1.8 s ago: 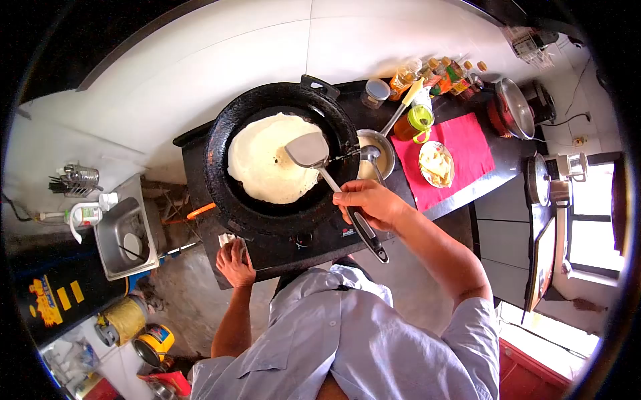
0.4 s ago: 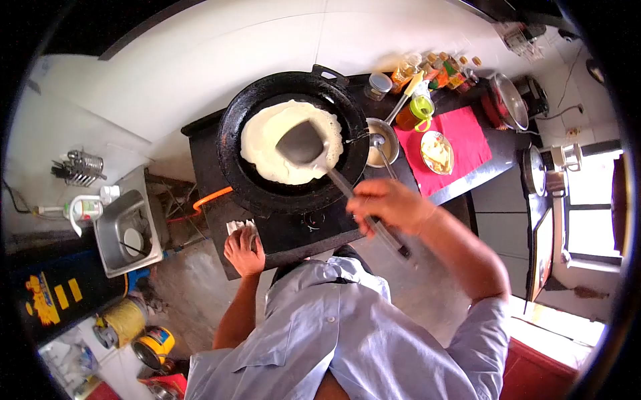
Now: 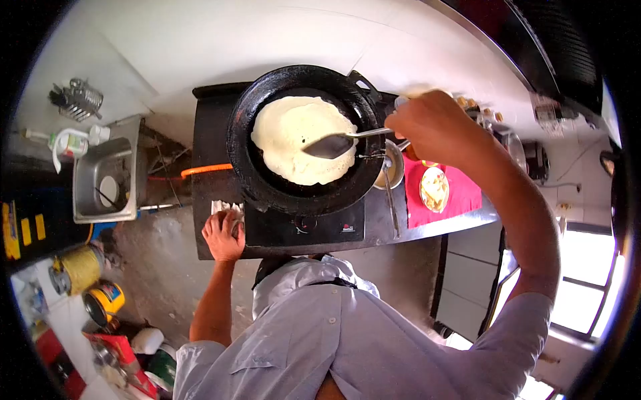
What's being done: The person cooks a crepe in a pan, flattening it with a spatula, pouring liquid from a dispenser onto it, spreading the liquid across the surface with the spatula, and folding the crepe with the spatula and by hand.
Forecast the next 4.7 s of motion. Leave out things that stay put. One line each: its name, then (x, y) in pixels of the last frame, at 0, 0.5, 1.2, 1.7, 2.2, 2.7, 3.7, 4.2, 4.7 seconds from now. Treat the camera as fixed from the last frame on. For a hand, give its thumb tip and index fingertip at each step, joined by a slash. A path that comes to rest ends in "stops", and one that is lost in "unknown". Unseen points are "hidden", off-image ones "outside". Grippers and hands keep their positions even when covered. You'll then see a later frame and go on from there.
metal spatula with black handle: (363, 134) (325, 137) (315, 110) (323, 105) (330, 101) (359, 100) (289, 161) (300, 197) (293, 188)
right hand: (410, 134)/(407, 134) (349, 118)/(350, 118) (341, 86)/(337, 88) unknown

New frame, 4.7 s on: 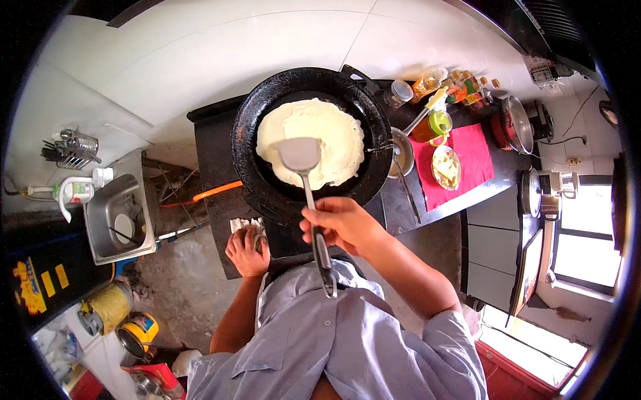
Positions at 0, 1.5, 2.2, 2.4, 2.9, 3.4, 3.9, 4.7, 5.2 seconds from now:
metal spatula with black handle: (309, 198) (369, 207) (312, 240) (289, 241) (316, 203) (269, 217) (294, 198) (251, 206) (233, 202)
right hand: (307, 211)/(306, 217) (375, 221)/(367, 224) (308, 253)/(304, 259) (287, 256)/(282, 260) (309, 205)/(303, 210) (249, 222)/(250, 227) (281, 198)/(277, 203) (231, 207)/(228, 213) (219, 201)/(214, 207)

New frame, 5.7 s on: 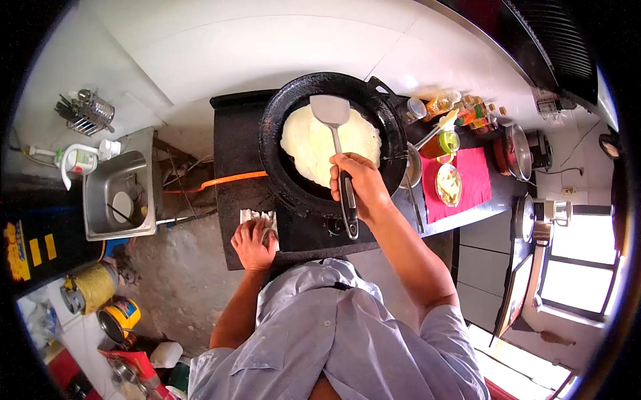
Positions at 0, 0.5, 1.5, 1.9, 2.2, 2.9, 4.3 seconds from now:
metal spatula with black handle: (339, 152) (329, 185) (383, 214) (397, 194) (376, 192) (369, 231) (307, 231)
left hand: (271, 233)/(262, 220) (271, 233)/(262, 220) (271, 233)/(263, 219) (299, 244)/(293, 231) (391, 246)/(389, 247) (382, 272)/(383, 269) (333, 277)/(333, 274)
right hand: (338, 155)/(330, 163) (329, 194)/(327, 203) (388, 226)/(389, 238) (392, 213)/(389, 220) (376, 210)/(369, 217) (451, 148)/(441, 155) (441, 118)/(448, 138)

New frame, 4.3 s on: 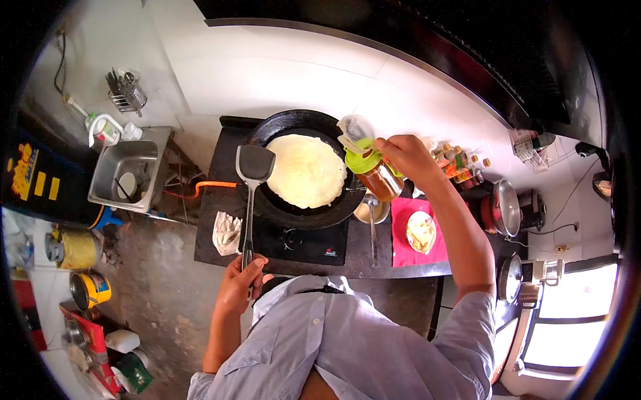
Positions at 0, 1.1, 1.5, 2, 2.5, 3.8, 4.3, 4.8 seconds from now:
metal spatula with black handle: (249, 215) (250, 213) (273, 215) (300, 217) (307, 208) (313, 189) (342, 216) (350, 183)
oil dispenser with green lid: (373, 170) (374, 142) (442, 172) (426, 186) (419, 186) stops
left hand: (260, 258)/(264, 262) (257, 257)/(262, 261) (277, 258)/(281, 260) (306, 260)/(310, 262) (316, 254)/(321, 254) (233, 223)/(231, 211) (239, 227)/(238, 215) (238, 226)/(239, 215)
right hand: (377, 140)/(387, 161) (410, 122)/(408, 144) (477, 179)/(465, 191) (438, 191)/(429, 198) (430, 194)/(421, 197) (319, 219)/(326, 208) (359, 248)/(364, 235) (379, 199)/(375, 189)

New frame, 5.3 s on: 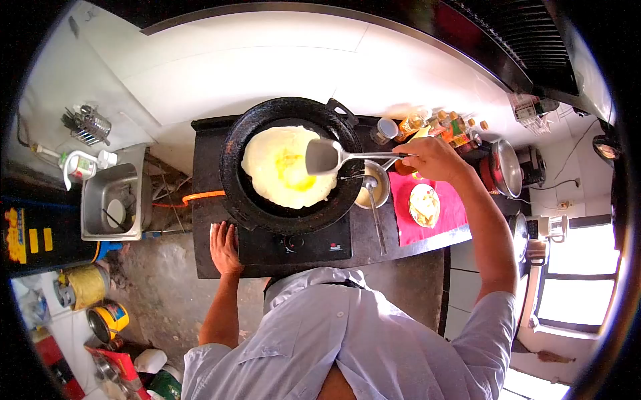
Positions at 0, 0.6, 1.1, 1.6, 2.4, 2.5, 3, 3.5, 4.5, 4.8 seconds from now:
metal spatula with black handle: (365, 156) (363, 141) (328, 184) (314, 194) (267, 211) (266, 210) (254, 192) (228, 202) (254, 213) (279, 212)
oil dispenser with green lid: (407, 164) (407, 164) (407, 164) (407, 164) (417, 161) (419, 163) (435, 158) (360, 154) (425, 135) (449, 160)
left hand: (233, 238)/(231, 225) (233, 238)/(230, 226) (230, 253)/(230, 241) (318, 227)/(326, 225) (278, 257)/(281, 262) (275, 254)/(278, 261) (258, 239)/(259, 248) (234, 256)/(233, 264) (252, 261)/(250, 268) (275, 262)/(272, 270)
right hand: (405, 161)/(396, 152) (400, 151)/(395, 139) (338, 219)/(334, 208) (321, 224)/(319, 216) (429, 165)/(419, 171) (432, 169)/(422, 173) (459, 154)/(452, 167) (363, 124)/(370, 136) (472, 142)/(464, 140) (472, 170)/(463, 173)

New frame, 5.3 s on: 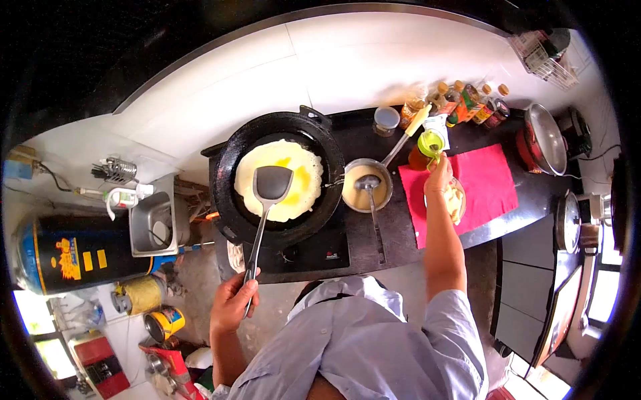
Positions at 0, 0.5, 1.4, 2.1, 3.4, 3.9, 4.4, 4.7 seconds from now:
metal spatula with black handle: (259, 232) (247, 228) (252, 135) (255, 139) (190, 218) (221, 193) (203, 232) (218, 197)
left hand: (253, 281)/(260, 274) (240, 270)/(249, 264) (212, 238)/(211, 233) (239, 250)/(235, 239) stops
right hand: (445, 152)/(439, 155) (435, 161)/(444, 157) (237, 111)/(257, 102) (237, 121)/(250, 111) (202, 233)/(184, 225) (235, 214)/(217, 208) (211, 263)/(206, 256) (231, 227)/(219, 221)

